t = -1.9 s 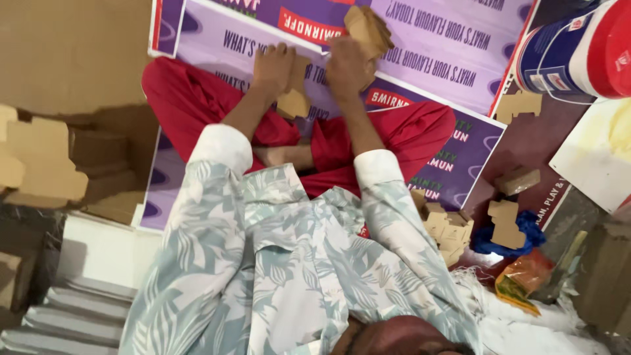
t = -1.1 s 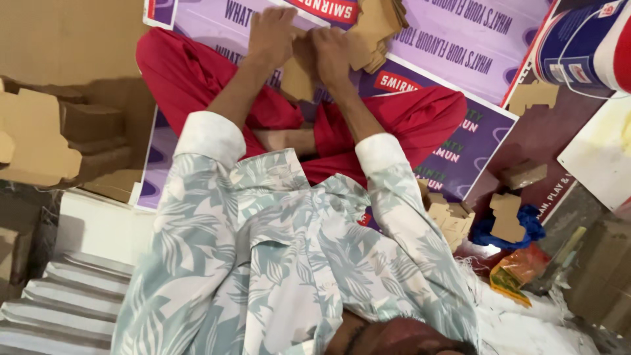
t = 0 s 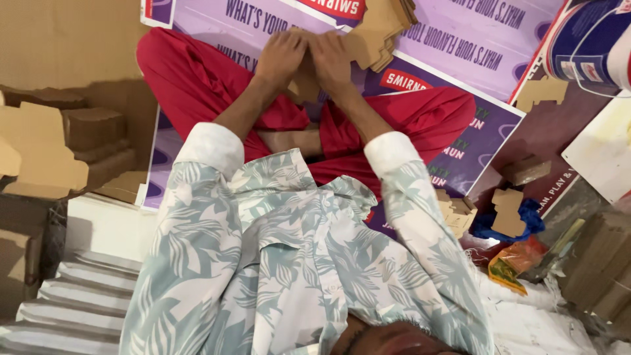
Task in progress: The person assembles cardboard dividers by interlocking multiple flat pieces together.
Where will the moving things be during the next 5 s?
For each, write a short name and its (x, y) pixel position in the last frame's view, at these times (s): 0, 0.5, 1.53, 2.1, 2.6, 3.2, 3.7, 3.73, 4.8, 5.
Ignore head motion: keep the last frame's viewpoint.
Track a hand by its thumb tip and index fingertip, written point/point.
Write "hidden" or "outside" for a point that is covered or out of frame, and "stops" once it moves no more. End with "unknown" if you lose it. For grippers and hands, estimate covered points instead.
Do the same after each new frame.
folded brown cardboard pieces: (305, 75) (303, 72) (305, 77) (299, 75) (313, 59) (308, 69) (310, 71) (311, 71) (308, 53) (312, 53)
left hand: (299, 54)/(307, 34) (299, 44)/(307, 14) (299, 52)/(306, 28) (289, 77)/(296, 40) (295, 48)/(307, 17) (305, 45)/(313, 14) (310, 42)/(317, 18) (309, 43)/(317, 19) (311, 29)/outside (313, 33)/(323, 7)
right hand: (314, 52)/(311, 35) (383, 14)/outside (315, 47)/(310, 28) (306, 55)/(302, 40) outside (325, 33)/(318, 12) (327, 38)/(321, 18) (327, 37)/(321, 19) (323, 17)/(318, 4) (325, 17)/(323, 9)

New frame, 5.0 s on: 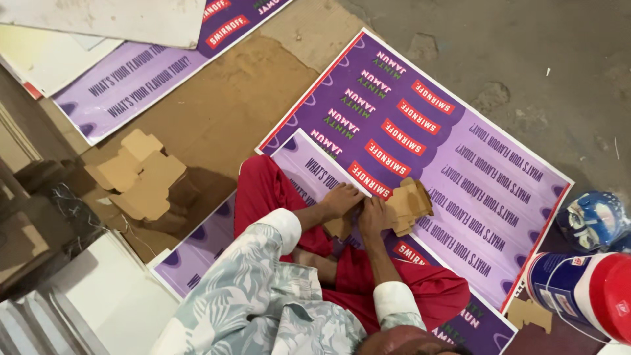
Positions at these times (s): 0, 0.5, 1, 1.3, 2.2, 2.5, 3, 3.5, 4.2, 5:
folded brown cardboard pieces: (345, 219) (347, 213) (344, 219) (344, 223) (343, 221) (342, 222) (338, 225) (340, 220) (343, 228) (344, 234)
left hand: (350, 207)/(362, 195) (355, 197)/(363, 182) (347, 205)/(362, 189) (349, 206)/(360, 197) (350, 202)/(362, 189) (349, 206)/(362, 192) (342, 210)/(356, 199) (344, 205)/(355, 191) (343, 214)/(358, 200) (339, 223)/(349, 204)
right hand: (363, 200)/(362, 195) (380, 192)/(382, 183) (360, 200)/(362, 192) (357, 204)/(357, 198) (365, 201)/(366, 189) (360, 204)/(360, 195) (350, 211)/(350, 201) (403, 203)/(415, 193) (357, 212)/(359, 203) (405, 203)/(415, 197)

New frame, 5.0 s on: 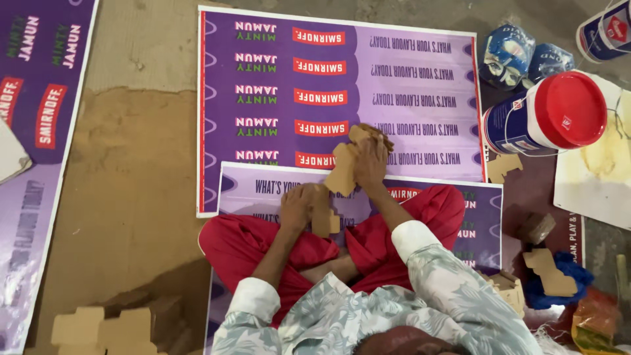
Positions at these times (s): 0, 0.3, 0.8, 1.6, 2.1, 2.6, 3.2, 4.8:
stack of flat brown cardboard cutouts: (367, 146) (369, 139) (358, 143) (379, 158) stops
left hand: (311, 205)/(308, 182) (314, 205)/(311, 188) (312, 205)/(309, 187) (306, 189)/(309, 176) (308, 188)/(310, 179) (308, 196)/(308, 178) stops
right hand: (354, 148)/(358, 138) (361, 150)/(366, 146) (375, 128)/(379, 122) (318, 193)/(310, 178) (318, 197)/(309, 179) (327, 171)/(325, 162) (318, 190)/(311, 176) (329, 165)/(323, 157)

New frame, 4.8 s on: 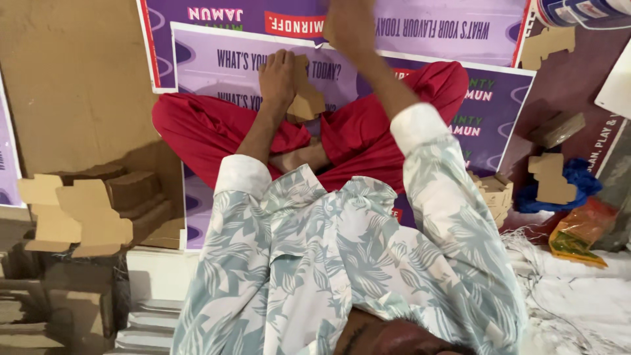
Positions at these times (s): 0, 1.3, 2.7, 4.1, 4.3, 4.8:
left hand: (292, 72)/(293, 46) (291, 79)/(287, 48) (289, 83)/(293, 58) (293, 73)/(296, 52) (295, 71)/(297, 52) (294, 86)/(293, 64)
right hand: (319, 30)/(312, 18) (323, 37)/(322, 20) (332, 36)/(327, 13) (322, 44)/(314, 26) (308, 70)/(298, 57) (304, 77)/(295, 61)

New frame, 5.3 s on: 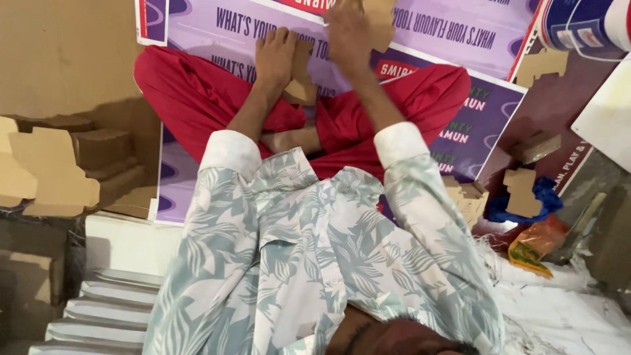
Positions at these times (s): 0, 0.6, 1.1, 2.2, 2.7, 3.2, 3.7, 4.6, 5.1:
folded brown cardboard pieces: (301, 75) (301, 80) (298, 70) (297, 81) (300, 66) (303, 72) (295, 65) (301, 75) (300, 50)
left hand: (292, 54)/(299, 24) (291, 57)/(300, 34) (294, 37)/(295, 20) (285, 66)/(294, 38) (295, 63)/(298, 25) (295, 56)/(301, 29) (286, 35)/(282, 10) (293, 65)/(299, 37) (292, 58)/(288, 13)
right hand: (327, 20)/(323, 4) (302, 50)/(296, 37) (314, 31)/(309, 5) (297, 60)/(288, 44) (339, 8)/outside (307, 52)/(299, 31) (303, 43)/(295, 29) (300, 57)/(297, 46) outside

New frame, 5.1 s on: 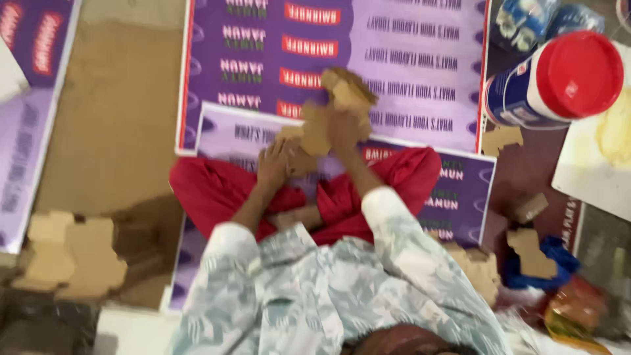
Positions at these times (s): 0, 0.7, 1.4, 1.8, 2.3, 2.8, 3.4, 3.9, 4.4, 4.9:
folded brown cardboard pieces: (298, 153) (299, 161) (299, 163) (301, 165) (302, 165) (298, 165) (298, 166) (297, 174) hidden hidden
left hand: (292, 160)/(286, 129) (292, 145)/(296, 123) (290, 163)/(293, 132) (292, 160)/(299, 129) (291, 157)/(301, 130) (297, 147)/(294, 124) (295, 159)/(299, 129) (295, 168)/(295, 141) (332, 153)/(332, 146) (333, 134)/(337, 135)
right hand: (328, 114)/(328, 99) (304, 136)/(297, 117) (306, 142)/(296, 126) (306, 141)/(298, 128) (305, 140)/(299, 130) (301, 141)/(298, 122) (298, 150)/(296, 129) (297, 161)/(295, 146) (357, 89)/(367, 78) (347, 94)/(360, 90)

